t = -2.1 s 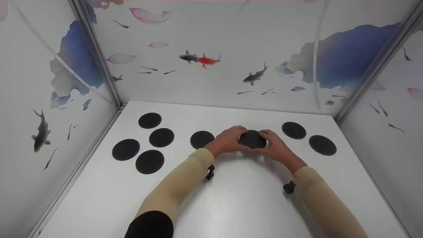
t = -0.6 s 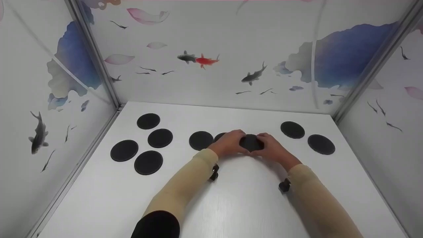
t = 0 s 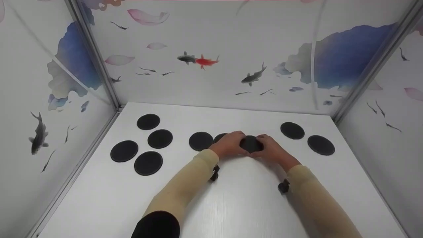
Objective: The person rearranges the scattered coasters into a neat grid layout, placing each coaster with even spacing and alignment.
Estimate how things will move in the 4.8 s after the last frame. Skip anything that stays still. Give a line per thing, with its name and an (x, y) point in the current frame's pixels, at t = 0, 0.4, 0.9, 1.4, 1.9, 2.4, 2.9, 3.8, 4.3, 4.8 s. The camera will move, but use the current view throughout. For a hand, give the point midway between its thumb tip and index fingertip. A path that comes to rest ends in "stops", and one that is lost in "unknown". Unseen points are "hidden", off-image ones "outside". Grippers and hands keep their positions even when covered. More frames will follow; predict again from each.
left hand: (250, 148) (250, 148) (250, 148) (249, 149) (234, 143) (206, 148) (203, 158) stops
right hand: (255, 147) (255, 147) (255, 147) (255, 147) (258, 147) (262, 149) (263, 150) (286, 145) (314, 141) (316, 140)

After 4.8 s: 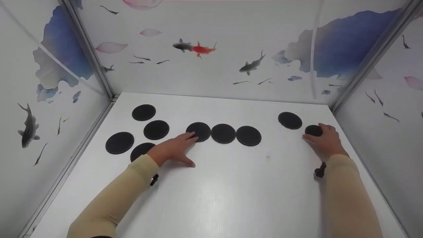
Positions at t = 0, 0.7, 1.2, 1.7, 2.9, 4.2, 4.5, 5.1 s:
round black coaster: (317, 134) (318, 134) (317, 134) (314, 132) (281, 135) (256, 153) (254, 156) (252, 158)
right hand: (314, 130) (318, 134) (318, 135) (315, 134) (282, 136) (258, 153) (257, 156) (255, 158)

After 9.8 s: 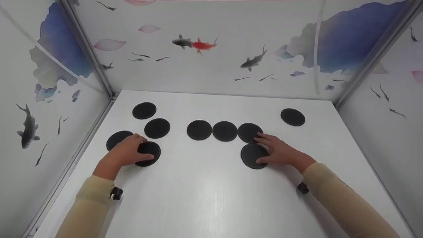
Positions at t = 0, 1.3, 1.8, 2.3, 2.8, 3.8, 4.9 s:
round black coaster: (146, 154) (147, 153) (147, 153) (152, 152) (162, 151) (184, 148) (205, 147)
left hand: (155, 149) (152, 154) (152, 154) (157, 153) (167, 151) (189, 150) (208, 146)

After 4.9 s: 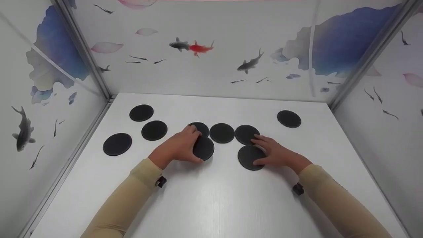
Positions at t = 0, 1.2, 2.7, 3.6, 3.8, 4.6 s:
round black coaster: (202, 149) (217, 151) (223, 155) stops
left hand: (205, 148) (220, 151) (227, 154) stops

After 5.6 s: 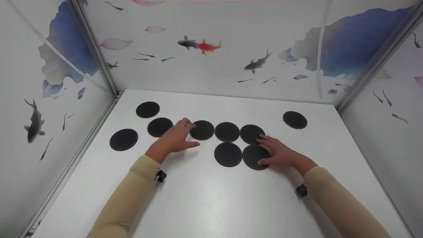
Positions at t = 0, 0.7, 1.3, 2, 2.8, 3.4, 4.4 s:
round black coaster: (160, 127) (160, 127) (160, 127) (161, 127) (161, 127) (164, 127) (178, 129)
left hand: (201, 136) (171, 123) (167, 125) (166, 128) (167, 127) (169, 127) (183, 130)

